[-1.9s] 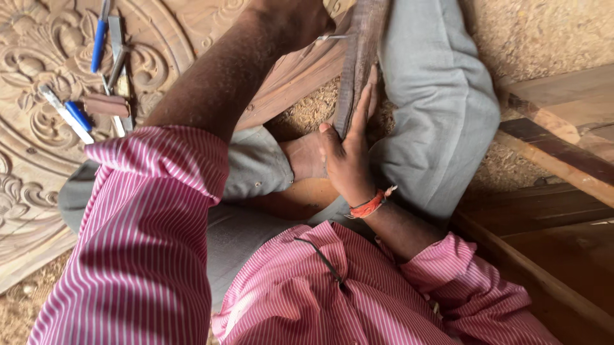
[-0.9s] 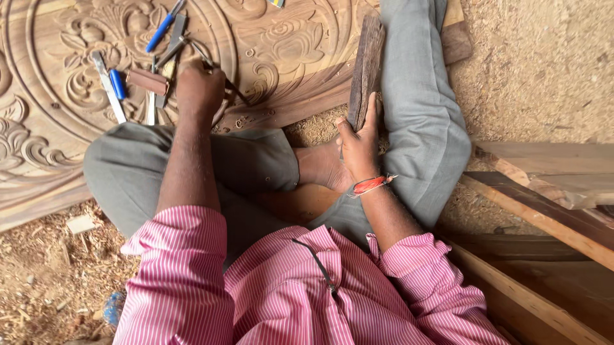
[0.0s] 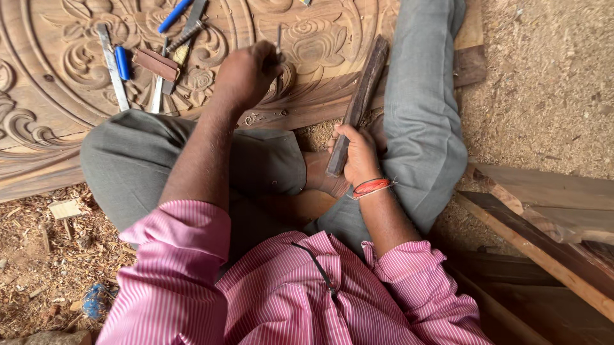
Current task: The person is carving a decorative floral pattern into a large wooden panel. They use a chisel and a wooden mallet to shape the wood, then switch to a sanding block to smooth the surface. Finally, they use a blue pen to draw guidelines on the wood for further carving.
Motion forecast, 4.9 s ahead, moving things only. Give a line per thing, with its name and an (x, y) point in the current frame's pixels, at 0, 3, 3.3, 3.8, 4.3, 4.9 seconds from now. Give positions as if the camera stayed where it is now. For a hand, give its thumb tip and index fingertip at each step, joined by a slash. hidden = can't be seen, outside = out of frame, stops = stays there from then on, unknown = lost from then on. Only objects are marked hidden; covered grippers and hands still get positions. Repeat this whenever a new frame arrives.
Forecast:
dark wooden mallet stick: (360, 103) outside outside (377, 20) (390, 78) (373, 76)
thin dark metal chisel: (278, 48) (298, 51) (297, 55) (286, 58) (275, 62) (288, 55)
left hand: (279, 65)/(273, 61) (300, 17)/(299, 26) (296, 21)/(297, 27) (289, 35)/(286, 32) (282, 64)/(276, 64) (295, 52)/(287, 44)
right hand: (339, 125)/(339, 126) (347, 9)/(349, 2) (350, 9)/(355, 1) (361, 29)/outside (384, 87)/(380, 83) (364, 78)/(366, 69)

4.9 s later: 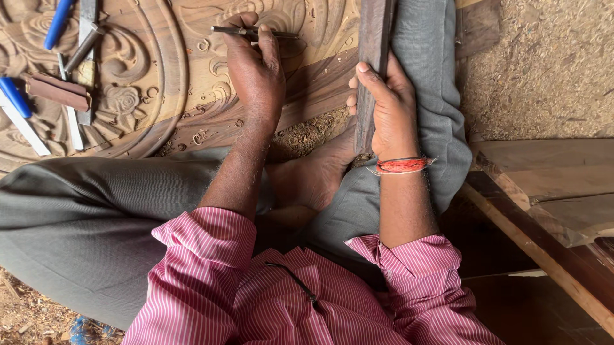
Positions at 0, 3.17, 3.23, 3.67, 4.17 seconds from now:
dark wooden mallet stick: (372, 58) hidden hidden hidden (382, 37)
thin dark metal chisel: (253, 34) (273, 12) (273, 9) (291, 30) hidden
left hand: (262, 28)/(249, 17) (286, 1)/outside (287, 1)/outside (289, 0)/outside (301, 9)/outside

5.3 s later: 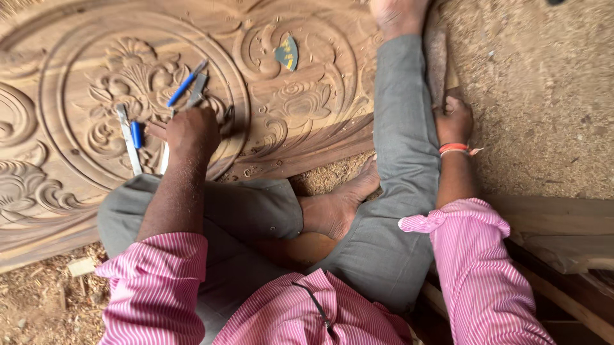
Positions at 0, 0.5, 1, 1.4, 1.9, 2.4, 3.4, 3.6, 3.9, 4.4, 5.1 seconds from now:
dark wooden mallet stick: (436, 65) (420, 74) stops
thin dark metal chisel: (228, 117) (178, 138) stops
left hand: (209, 126)/(205, 128) (295, 192)/(290, 177) (295, 189)/(298, 173) (179, 158)/(186, 150) (133, 163)/(102, 148) (133, 177)/(99, 178) (94, 188)/(83, 216) (148, 190)/(100, 193) (137, 183)/(91, 197) (142, 158)/(88, 155) (195, 257)/(198, 260)
right hand: (435, 107)/(446, 98) (431, 127)/(434, 138) (501, 162)/(530, 149) (494, 172)/(537, 132) outside (260, 145)/(275, 139) (311, 124)/(315, 119) (307, 126)/(311, 122) (301, 126)/(306, 124) (315, 121)/(319, 115) (331, 143)/(323, 134)

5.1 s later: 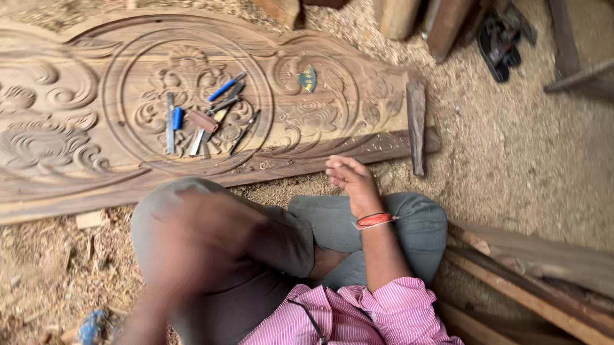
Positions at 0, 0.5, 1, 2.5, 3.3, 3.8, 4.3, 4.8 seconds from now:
green and yellow sandpaper scrap: (307, 79) (307, 79) (307, 79) (273, 83) (273, 76) (271, 82) (279, 87) (278, 87)
left hand: (212, 227)/(213, 230) (315, 294)/(312, 291) (321, 293)/(319, 286) (261, 108)/(243, 98) (262, 104)/(245, 96) stops
right hand: (337, 167)/(331, 161) (341, 165)/(335, 158) (354, 166)/(348, 158) (281, 106)/(287, 104) (281, 99)/(286, 94) stops

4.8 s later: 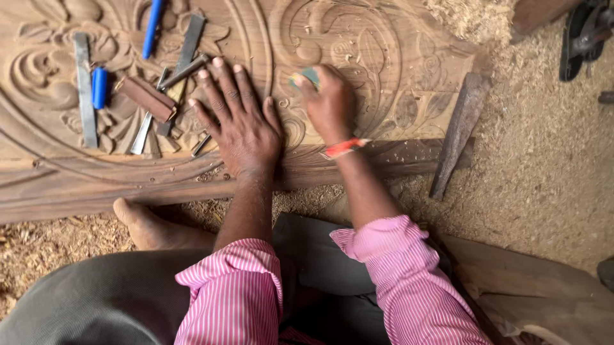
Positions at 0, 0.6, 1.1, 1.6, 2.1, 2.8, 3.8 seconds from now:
green and yellow sandpaper scrap: (304, 78) (300, 84) (331, 100) (352, 94) stops
folded reddish-brown sandpaper: (147, 98) (147, 98) (147, 98) (217, 90) (281, 83) (299, 94) (300, 84)
left hand: (267, 93)/(234, 63) (264, 93)/(230, 62) (271, 92)/(241, 62) (279, 98)/(254, 70) (249, 100)/(225, 80) (275, 96)/(242, 66) (276, 93)/(246, 62)
right hand: (300, 79)/(307, 73) (291, 84)/(299, 77) (326, 92)/(332, 87) (168, 127)/(153, 97) (277, 90)/(282, 79) (298, 110)/(296, 87) (304, 106)/(299, 83)

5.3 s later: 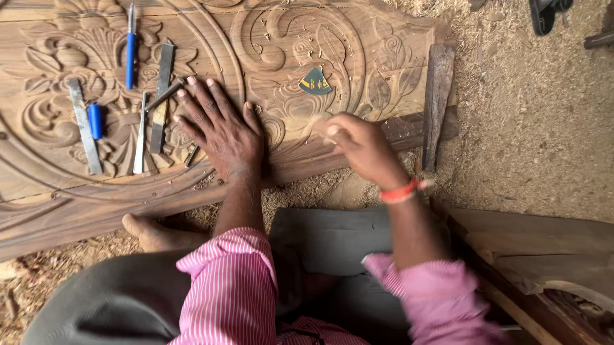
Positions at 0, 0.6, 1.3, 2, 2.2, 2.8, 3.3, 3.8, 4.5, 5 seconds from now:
thin dark metal chisel: (192, 155) (192, 155) (192, 155) (192, 155) (192, 155) (243, 99) (257, 118) (225, 103) (237, 101) (231, 92)
folded reddish-brown sandpaper: (324, 127) (334, 115) (278, 38) (287, 110) (283, 110) (335, 121) (331, 120) (333, 117) (292, 101) (280, 97)
left hand: (247, 99)/(208, 77) (289, 145)/(285, 119) (269, 125)/(239, 99) (270, 118)/(239, 92) (271, 122)/(242, 98) (243, 111)/(231, 99) (239, 103)/(239, 103) (232, 98)/(227, 101) (270, 117)/(255, 107) (250, 121)/(247, 100)
right hand: (329, 140)/(321, 133) (327, 119)/(331, 103) (277, 51)/(274, 28) (280, 109)/(284, 104) (281, 111)/(285, 111) (330, 120)/(331, 119) (328, 116)/(326, 113) (328, 113)/(328, 109) (281, 103)/(286, 98) (273, 103)/(277, 99)

